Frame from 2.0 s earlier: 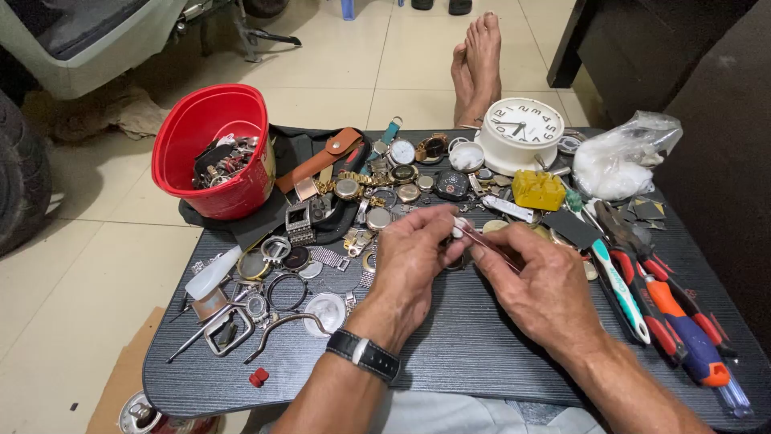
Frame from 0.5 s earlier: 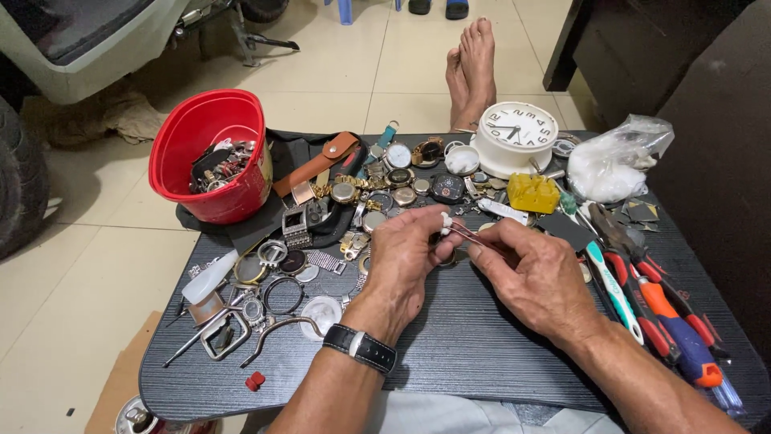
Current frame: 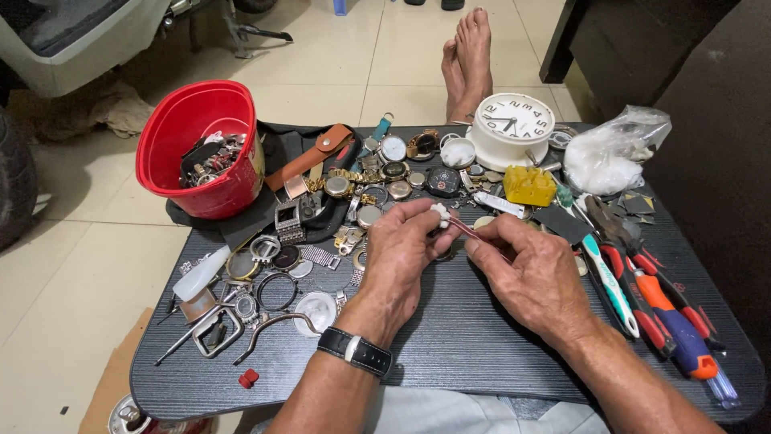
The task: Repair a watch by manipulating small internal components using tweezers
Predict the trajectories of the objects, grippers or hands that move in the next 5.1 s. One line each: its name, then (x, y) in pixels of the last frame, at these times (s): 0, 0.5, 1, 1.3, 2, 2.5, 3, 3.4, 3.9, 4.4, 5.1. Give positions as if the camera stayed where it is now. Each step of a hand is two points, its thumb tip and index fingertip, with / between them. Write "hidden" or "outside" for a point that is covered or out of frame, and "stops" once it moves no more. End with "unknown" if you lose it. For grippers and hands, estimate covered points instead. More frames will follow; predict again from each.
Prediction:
left hand: (436, 215)/(435, 205) (433, 211)/(435, 205) (429, 206)/(441, 205) (431, 214)/(443, 204) (436, 208)/(446, 208) (432, 207)/(442, 207) (457, 215)/(455, 216) (446, 215)/(453, 213) (431, 198)/(443, 199) (437, 214)/(444, 204) (436, 219)/(449, 201)

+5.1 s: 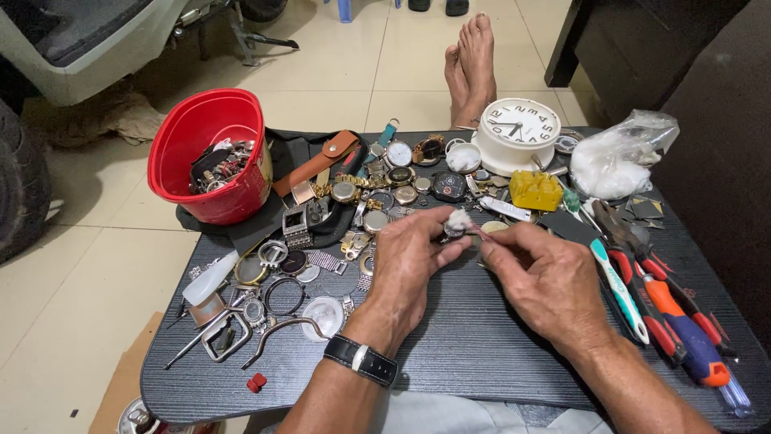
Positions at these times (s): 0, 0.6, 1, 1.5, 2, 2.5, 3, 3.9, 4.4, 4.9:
left hand: (443, 225)/(455, 207) (440, 217)/(444, 207) (450, 218)/(454, 211) (443, 214)/(452, 209) (447, 237)/(447, 208) (446, 228)/(442, 208) (442, 233)/(429, 210) (443, 232)/(448, 219) (439, 212)/(444, 218) (450, 215)/(449, 225)

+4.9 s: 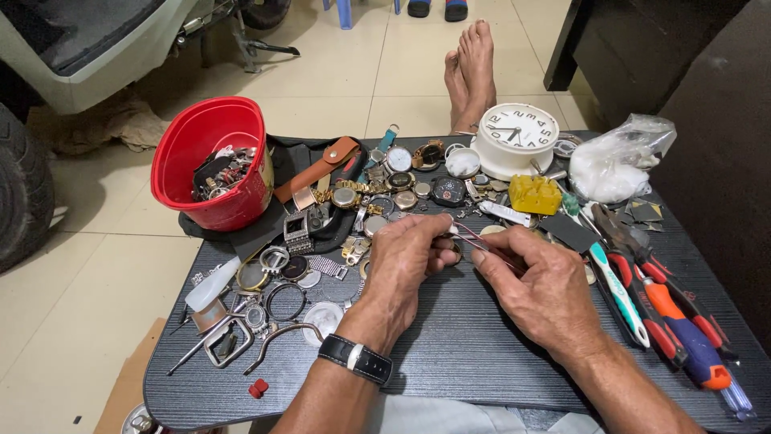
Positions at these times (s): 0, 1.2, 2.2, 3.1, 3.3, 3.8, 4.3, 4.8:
left hand: (450, 218)/(449, 228) (437, 224)/(447, 216) stops

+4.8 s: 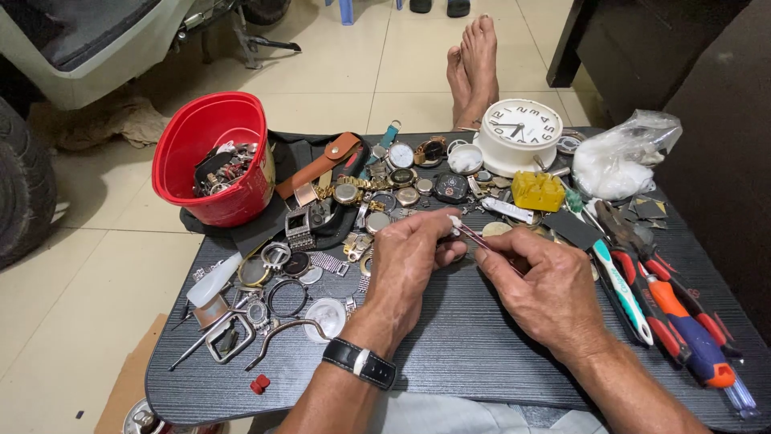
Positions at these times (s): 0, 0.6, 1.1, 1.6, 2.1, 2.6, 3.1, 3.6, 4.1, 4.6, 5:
left hand: (448, 225)/(454, 213) (442, 223)/(450, 213) (449, 222)/(450, 213) (445, 218)/(448, 209) (444, 217)/(448, 209) (447, 220)/(452, 209) (451, 242)/(445, 214) (454, 243)/(450, 215) (454, 244)/(453, 217) (447, 238)/(443, 212) (448, 239)/(442, 213)

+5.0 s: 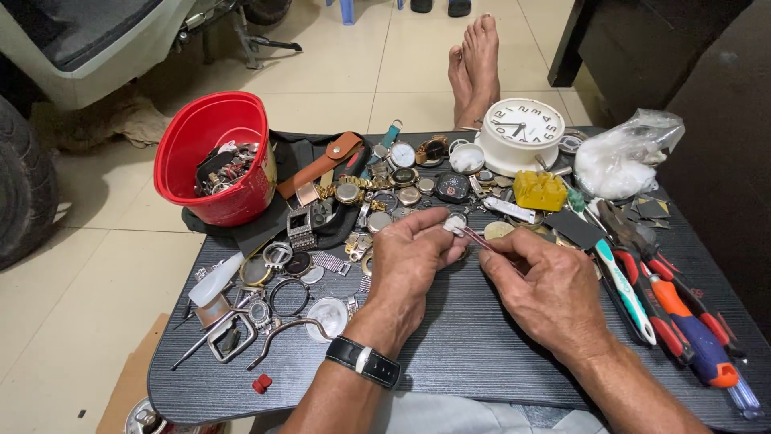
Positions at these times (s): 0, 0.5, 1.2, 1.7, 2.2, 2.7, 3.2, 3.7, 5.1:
red metal tweezers: (487, 245) (486, 245) (488, 245) (489, 243) (490, 236) (491, 239) (487, 240) (490, 235) (477, 168)
small white cotton wad: (454, 225) (455, 225) (456, 223) (457, 223) (463, 219) (461, 220) (457, 221) (462, 215) (456, 164)
right hand: (486, 258)/(486, 249) (487, 256)/(484, 247) (486, 260)/(492, 254) (488, 259)/(491, 253) (495, 255)/(495, 243) (494, 257)/(493, 244) (489, 255)/(488, 244) (495, 250)/(494, 239) (480, 175)/(481, 172)

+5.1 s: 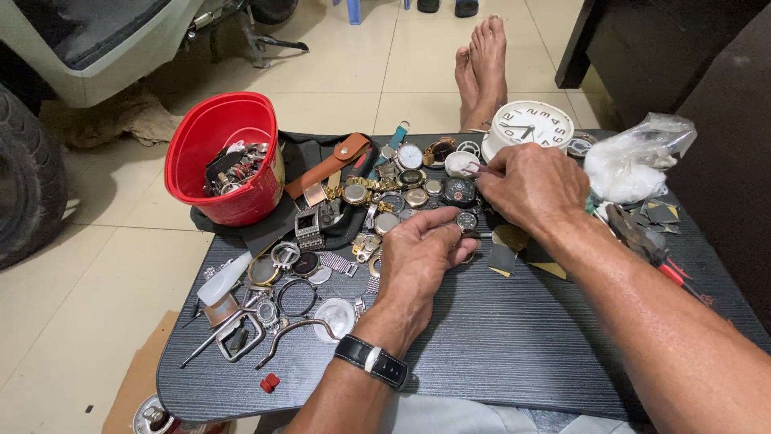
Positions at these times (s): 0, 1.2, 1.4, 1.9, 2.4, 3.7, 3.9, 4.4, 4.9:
red metal tweezers: (489, 172) (552, 220) (547, 223) (557, 236) stops
small round watch movement: (466, 221) (463, 221) (456, 223) (451, 220) (420, 214) (551, 168) (546, 178) (477, 232) hidden
small silver precision screwdriver: hidden hidden hidden hidden (615, 330) (604, 318) (578, 309) (525, 222) (514, 213)
left hand: (454, 234)/(453, 214) (456, 220)/(471, 231) (452, 224)/(464, 223) (452, 226)/(451, 209) (419, 224)/(421, 201) (625, 327)/(585, 302) (562, 276)/(552, 273) (476, 236)/(467, 203) (472, 222)/(472, 220)
right hand: (491, 179)/(491, 176) (552, 228)/(556, 210) (557, 232)/(559, 214) (608, 264)/(608, 262) (483, 267)/(483, 254) (567, 186)/(562, 184) (556, 201)/(550, 181) (540, 231)/(532, 222) (528, 235)/(522, 222)

